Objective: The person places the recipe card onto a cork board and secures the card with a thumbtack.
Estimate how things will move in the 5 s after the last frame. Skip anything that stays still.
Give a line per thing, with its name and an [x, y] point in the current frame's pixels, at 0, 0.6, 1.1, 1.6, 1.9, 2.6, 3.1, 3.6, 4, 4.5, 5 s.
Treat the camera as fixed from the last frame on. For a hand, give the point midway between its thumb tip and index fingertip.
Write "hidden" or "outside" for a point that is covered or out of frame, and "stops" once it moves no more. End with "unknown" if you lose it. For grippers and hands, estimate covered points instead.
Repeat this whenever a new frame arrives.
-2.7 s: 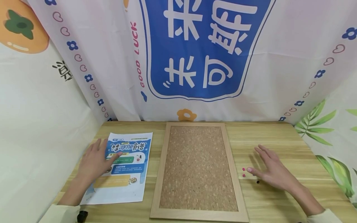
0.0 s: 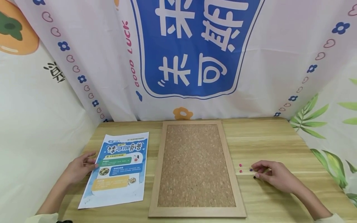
blue and white printed recipe sheet: [118, 167] [119, 168] [119, 167] [119, 167] [119, 167] [120, 165] [120, 162] [117, 158] [121, 154] [130, 151] [142, 150]
purple thumbtack: [251, 170] [251, 170] [249, 170] [249, 170] [248, 168] [246, 163] [244, 160] [241, 159] [239, 157] [237, 155] [235, 154]
left hand: [91, 158] [92, 159] [91, 159] [93, 161] [92, 160] [93, 158] [93, 156] [89, 152] [94, 149] [102, 145] [115, 144]
right hand: [247, 172] [244, 169] [243, 170] [243, 169] [240, 167] [240, 162] [238, 160] [236, 158] [233, 156] [232, 154] [230, 153]

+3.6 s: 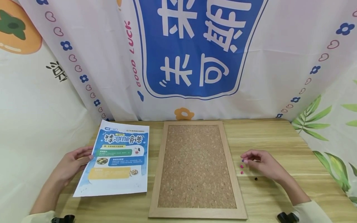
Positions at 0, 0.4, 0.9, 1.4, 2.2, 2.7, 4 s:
blue and white printed recipe sheet: [118, 157] [121, 154] [131, 151] [143, 150] [164, 153] [173, 155] [192, 161]
purple thumbtack: [243, 160] [240, 158] [239, 157] [237, 156] [233, 154] [231, 154] [224, 152]
left hand: [90, 151] [95, 148] [104, 145] [116, 143] [137, 143] [146, 144] [165, 150]
right hand: [238, 159] [235, 157] [234, 156] [232, 155] [228, 154] [226, 154] [220, 152]

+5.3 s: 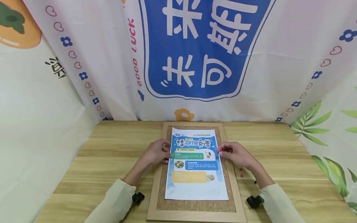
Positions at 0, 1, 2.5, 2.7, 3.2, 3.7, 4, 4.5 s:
purple thumbtack: [218, 152] [209, 146] [196, 137] [194, 135] [192, 134] [190, 133] stops
right hand: [213, 152] [204, 146] [191, 137] [190, 136] [187, 134] [185, 133] stops

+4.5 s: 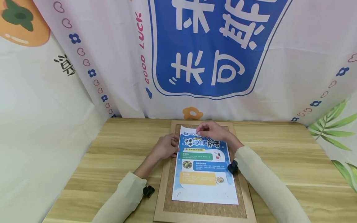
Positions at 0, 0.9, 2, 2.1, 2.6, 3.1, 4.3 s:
purple thumbtack: [197, 133] [190, 132] [187, 130] stops
right hand: [192, 133] [185, 131] [183, 130] stops

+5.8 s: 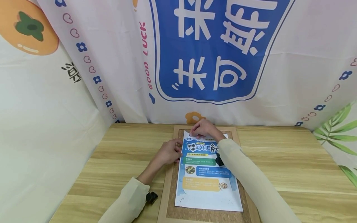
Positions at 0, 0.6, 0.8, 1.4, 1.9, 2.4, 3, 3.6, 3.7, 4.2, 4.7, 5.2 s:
right hand: [186, 134] [186, 134] [186, 134] [185, 134] [185, 134] [185, 134] [191, 134] [201, 138] [203, 139] [212, 142] [219, 146] [232, 151]

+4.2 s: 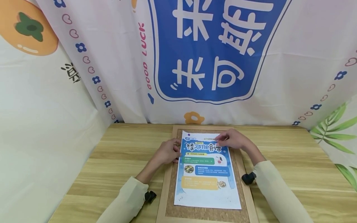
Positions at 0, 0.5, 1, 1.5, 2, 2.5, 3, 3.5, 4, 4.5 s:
right hand: [210, 142] [217, 145] [230, 151] [239, 159] [245, 166] [250, 172] [252, 176] [250, 177] stops

